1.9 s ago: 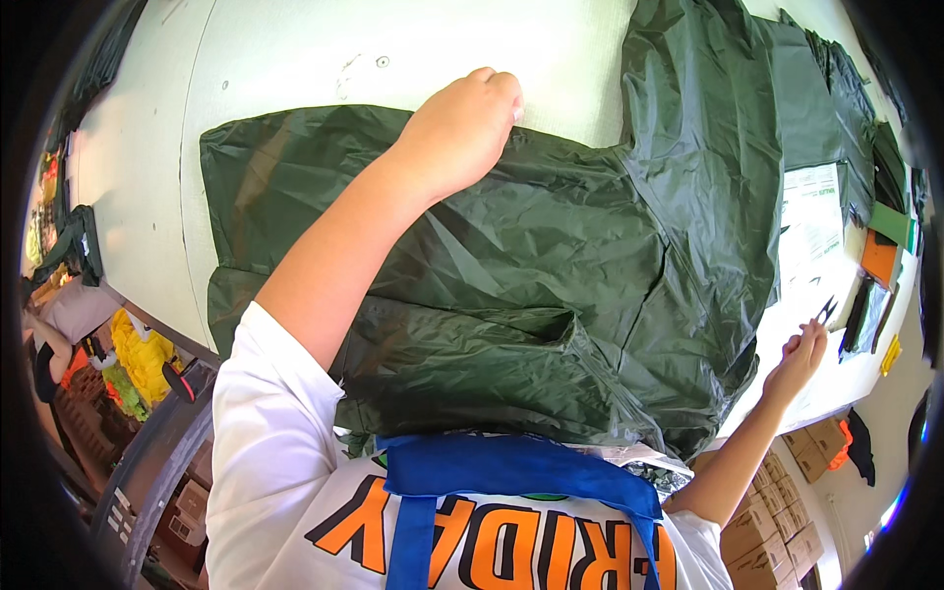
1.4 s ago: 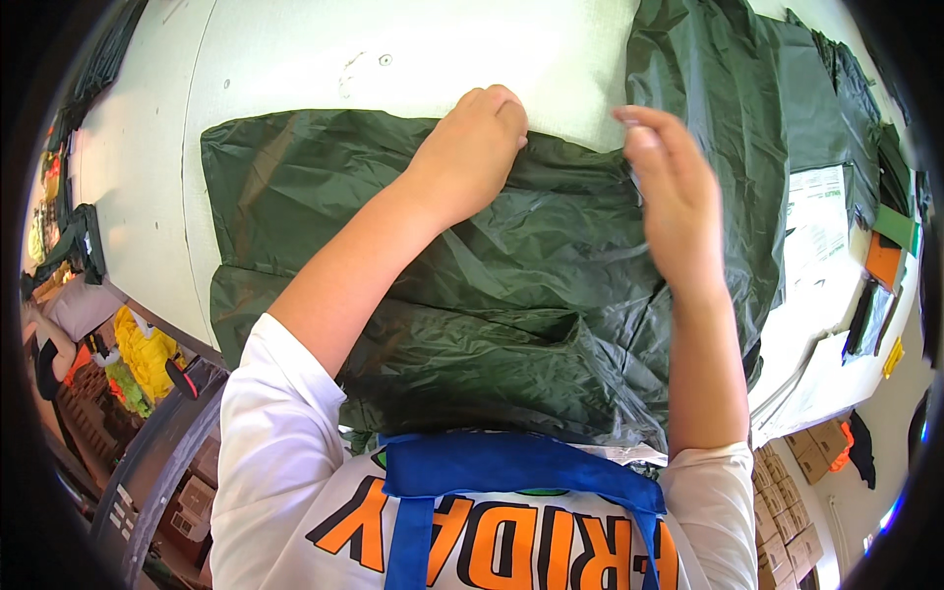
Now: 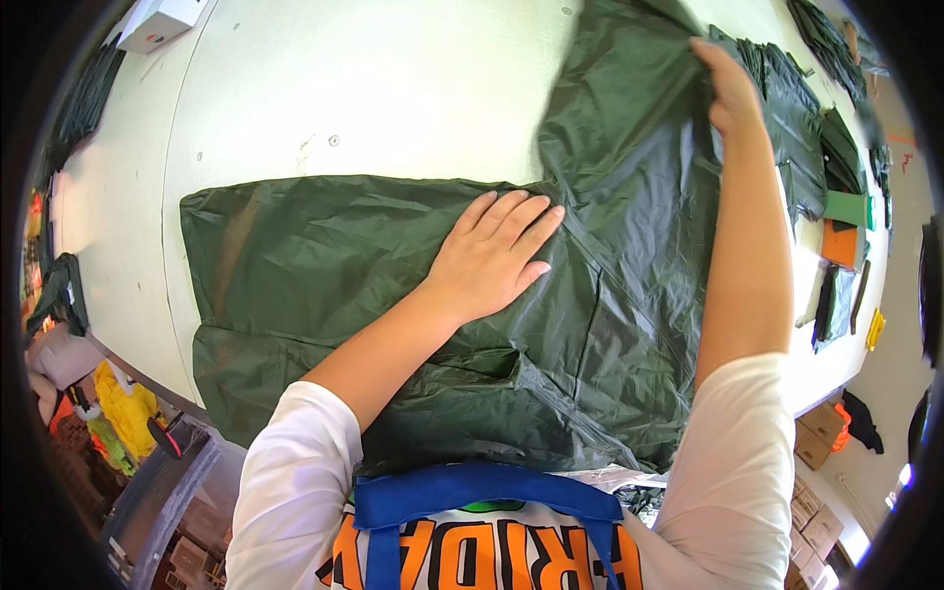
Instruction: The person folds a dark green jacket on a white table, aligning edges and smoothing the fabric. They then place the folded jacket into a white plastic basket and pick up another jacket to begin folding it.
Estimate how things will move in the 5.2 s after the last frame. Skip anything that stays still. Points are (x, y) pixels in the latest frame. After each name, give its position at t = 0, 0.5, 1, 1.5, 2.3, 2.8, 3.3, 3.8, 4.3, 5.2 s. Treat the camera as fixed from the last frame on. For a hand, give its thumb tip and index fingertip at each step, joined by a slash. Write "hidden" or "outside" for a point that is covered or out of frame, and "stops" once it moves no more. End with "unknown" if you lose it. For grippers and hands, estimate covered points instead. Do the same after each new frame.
dark green rain jacket: (516, 317) (445, 340) (443, 353) (361, 469) (357, 508) (391, 349) (378, 345) (389, 317) (374, 375) (471, 402)
left hand: (538, 267)/(554, 214) (523, 268)/(521, 219) (239, 258)/(196, 237) (329, 451)/(282, 430) (301, 525)/(283, 474) (222, 284)/(213, 243) (251, 276)/(220, 266) (219, 177)/(219, 163) (194, 208)/(190, 202) (302, 363)/(277, 333)
right hand: (699, 43)/(689, 47) (432, 382)/(406, 326) (675, 353)/(673, 348) (359, 436)/(368, 315) (464, 382)/(489, 389) (550, 247)/(586, 201) (543, 182)/(550, 145) (577, 183)/(581, 150) (653, 272)/(655, 256) (703, 381)/(699, 371)

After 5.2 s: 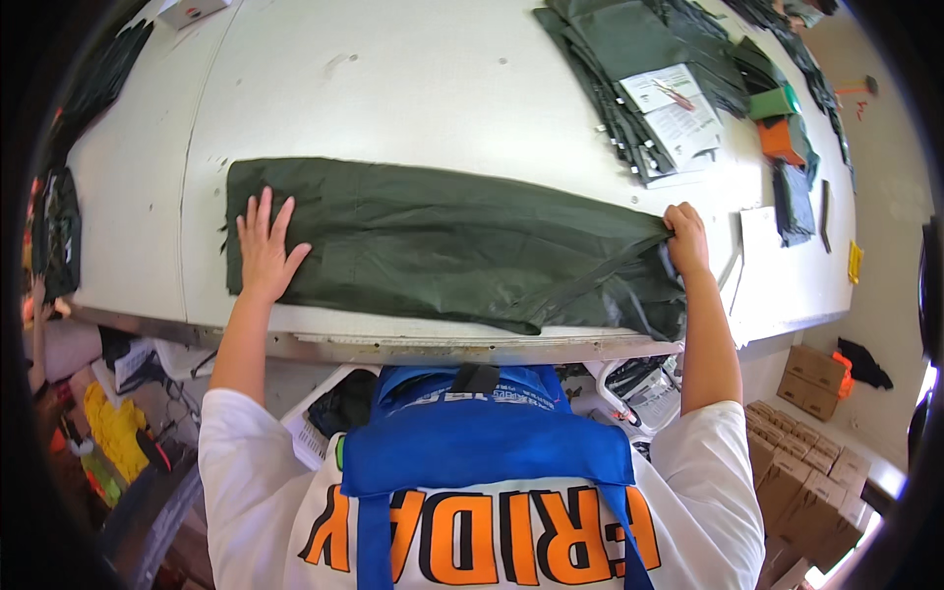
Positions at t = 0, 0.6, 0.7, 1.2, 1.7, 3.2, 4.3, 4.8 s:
dark green rain jacket: (465, 248) (423, 236) (405, 234) (400, 241) (401, 249) (562, 246) (568, 258) (575, 241)
folded dark green rain pants: (794, 201) (794, 201) (794, 201) (794, 201) (794, 201) (794, 201) (812, 214) (830, 207)
left hand: (308, 241)/(293, 198) (269, 232)/(248, 204) (249, 239)/(228, 222) (248, 254)/(245, 186) (208, 208)/(253, 180) (461, 279)/(462, 225) (416, 285)/(416, 233) (467, 262)/(475, 215)
right hand: (675, 236)/(668, 225) (459, 288)/(458, 241) (426, 261)/(443, 204) (375, 213)/(393, 186) (370, 214)/(388, 184) (609, 206)/(607, 182) (827, 244)/(824, 240) (876, 259)/(870, 234)

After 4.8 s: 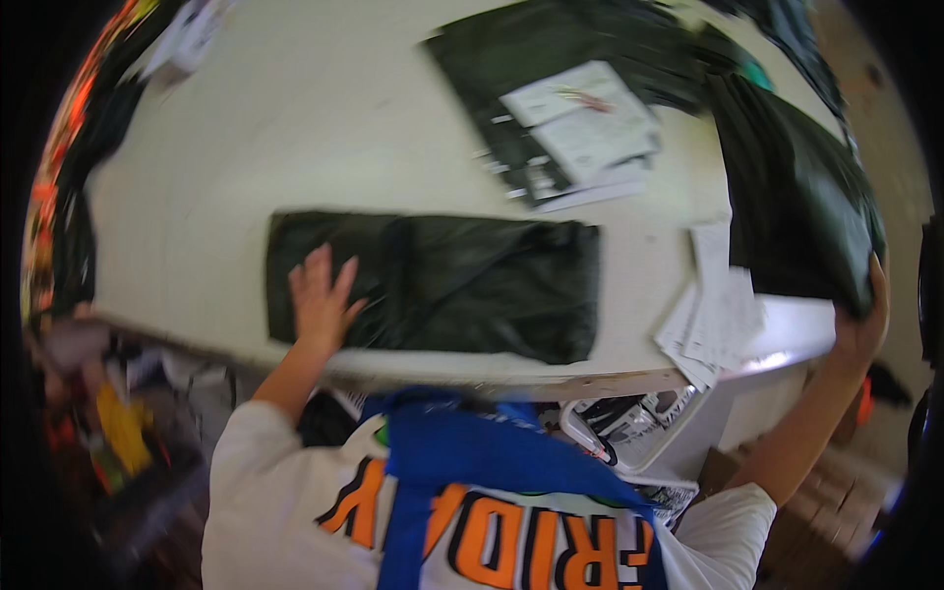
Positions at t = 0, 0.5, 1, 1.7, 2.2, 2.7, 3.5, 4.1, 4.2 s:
dark green rain jacket: (435, 283) (474, 312) (534, 277) (403, 283) (407, 303) (391, 313) (393, 314) (393, 299) (388, 320)
folded dark green rain pants: (797, 199) (326, 302) (332, 299) (376, 359) hidden hidden hidden hidden hidden
left hand: (357, 305)/(350, 263) (270, 320)/(257, 285) (361, 331)/(359, 283) (455, 275)/(462, 222) (347, 341)/(342, 317) (344, 386)/(363, 381) (333, 299)/(326, 281) (389, 348)/(383, 315) (392, 352)/(393, 332)
right hand: (870, 261)/(859, 226) (403, 242)/(405, 221) (588, 267)/(620, 259) (417, 332)/(407, 292) (396, 406)/(367, 360) (388, 414)/(371, 395) (435, 322)/(470, 323) (442, 290)/(458, 246) (414, 319)/(443, 270)

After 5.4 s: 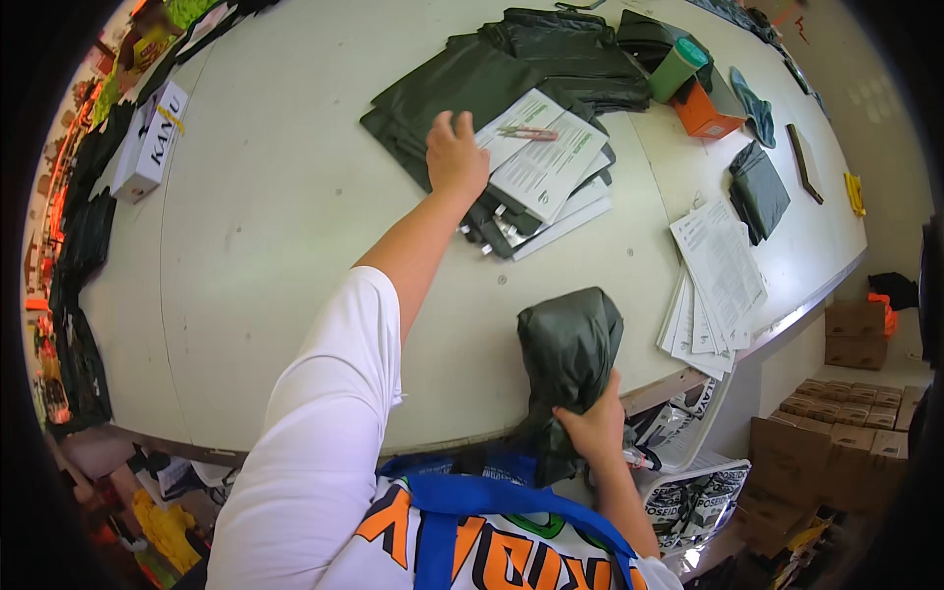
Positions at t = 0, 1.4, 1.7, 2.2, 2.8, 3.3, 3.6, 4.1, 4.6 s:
dark green rain jacket: (568, 369) (565, 370) (563, 362) (450, 446) (485, 449) (472, 431) (457, 419) (434, 446) (443, 444)
dark green storage pouch: (443, 111) (370, 304) (342, 390) (291, 433) (268, 473) (297, 488) (301, 473) stops
printed paper leaflet: (524, 140) (432, 339) (451, 398) (386, 430) hidden hidden hidden hidden hidden
left hand: (483, 150)/(466, 116) (398, 385)/(418, 371) (419, 431)/(422, 406) (372, 406)/(382, 384) (416, 453)/(413, 445) (394, 415)/(365, 384) (413, 434)/(390, 402) (380, 449)/(401, 406) (405, 457)/(377, 427)
right hand: (558, 410)/(607, 368) (560, 400)/(612, 355) (566, 383)/(612, 336) (518, 464)/(474, 415) (471, 407)/(487, 342) (474, 379)/(485, 331) (473, 361)/(480, 329) (450, 411)/(442, 387) (454, 392)/(451, 381)

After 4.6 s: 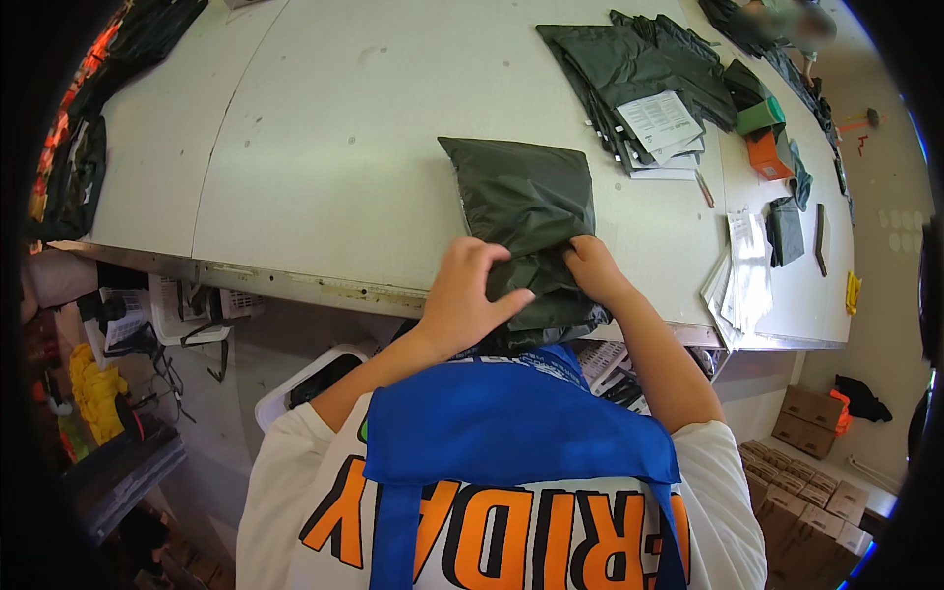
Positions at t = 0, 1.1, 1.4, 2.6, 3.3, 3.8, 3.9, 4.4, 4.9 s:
dark green rain jacket: (546, 295) (516, 300) (526, 313) (526, 222) (565, 220) (567, 277) (552, 260) (558, 259) (531, 228)
dark green storage pouch: (524, 199) (504, 202) (515, 220) (572, 287) (587, 260) (592, 321) (584, 299) (587, 293) (565, 284)
left hand: (518, 290)/(499, 252) (487, 294)/(464, 238) (494, 313)/(466, 250) (524, 231)/(501, 222) (556, 251)/(544, 224) (556, 259)/(559, 263) (542, 257)/(539, 259) (527, 231)/(521, 221) (512, 223)/(508, 206)
right hand: (566, 251)/(558, 246) (555, 290)/(556, 255) (561, 274)/(562, 270) (546, 192)/(551, 178) (578, 210)/(564, 180) (591, 245)/(586, 216) (583, 233)/(577, 205) (577, 216)/(573, 192) (549, 241)/(541, 212)

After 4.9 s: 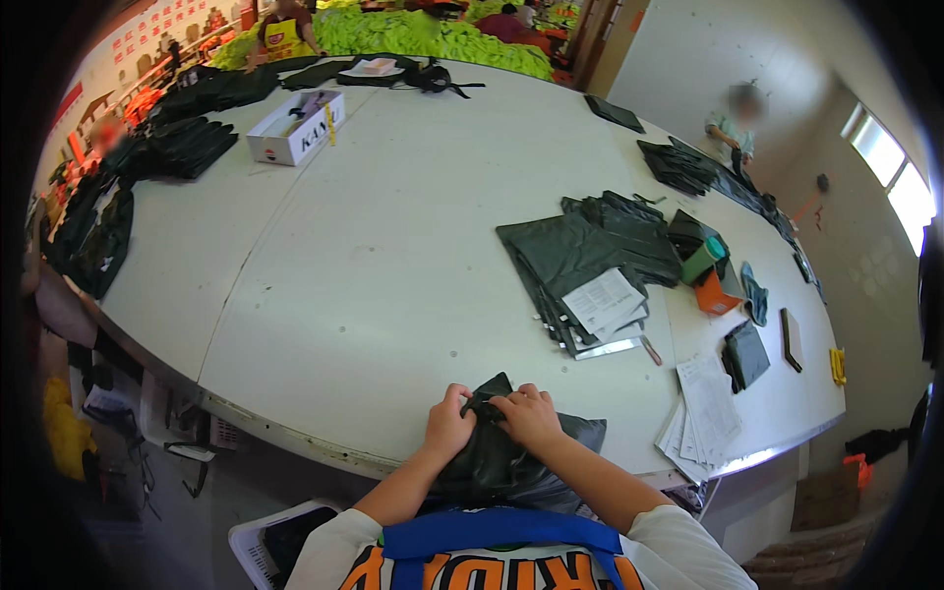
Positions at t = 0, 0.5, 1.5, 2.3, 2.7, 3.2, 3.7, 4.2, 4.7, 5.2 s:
dark green rain jacket: (487, 413) (482, 414) (471, 415) (469, 441) (466, 443) hidden hidden hidden hidden hidden
dark green storage pouch: (516, 457) (519, 450) (515, 427) (508, 414) (498, 413) (487, 417) (490, 416) (487, 416) (501, 406) (501, 409)
left hand: (471, 410)/(468, 395) (476, 406)/(470, 406) (449, 430)/(453, 427) (457, 446)/(456, 445) (451, 442)/(451, 440) (441, 438)/(429, 419) (447, 407)/(438, 403) (446, 404)/(439, 400) (479, 400)/(469, 396) (467, 392)/(460, 389)
right hand: (502, 423)/(495, 400) (490, 416)/(497, 402) (465, 475)/(462, 428) (481, 447)/(463, 427) (474, 449)/(464, 429) (471, 426)/(464, 394) (454, 451)/(454, 404) (475, 425)/(474, 386) (471, 428)/(474, 396) (461, 472)/(455, 466)

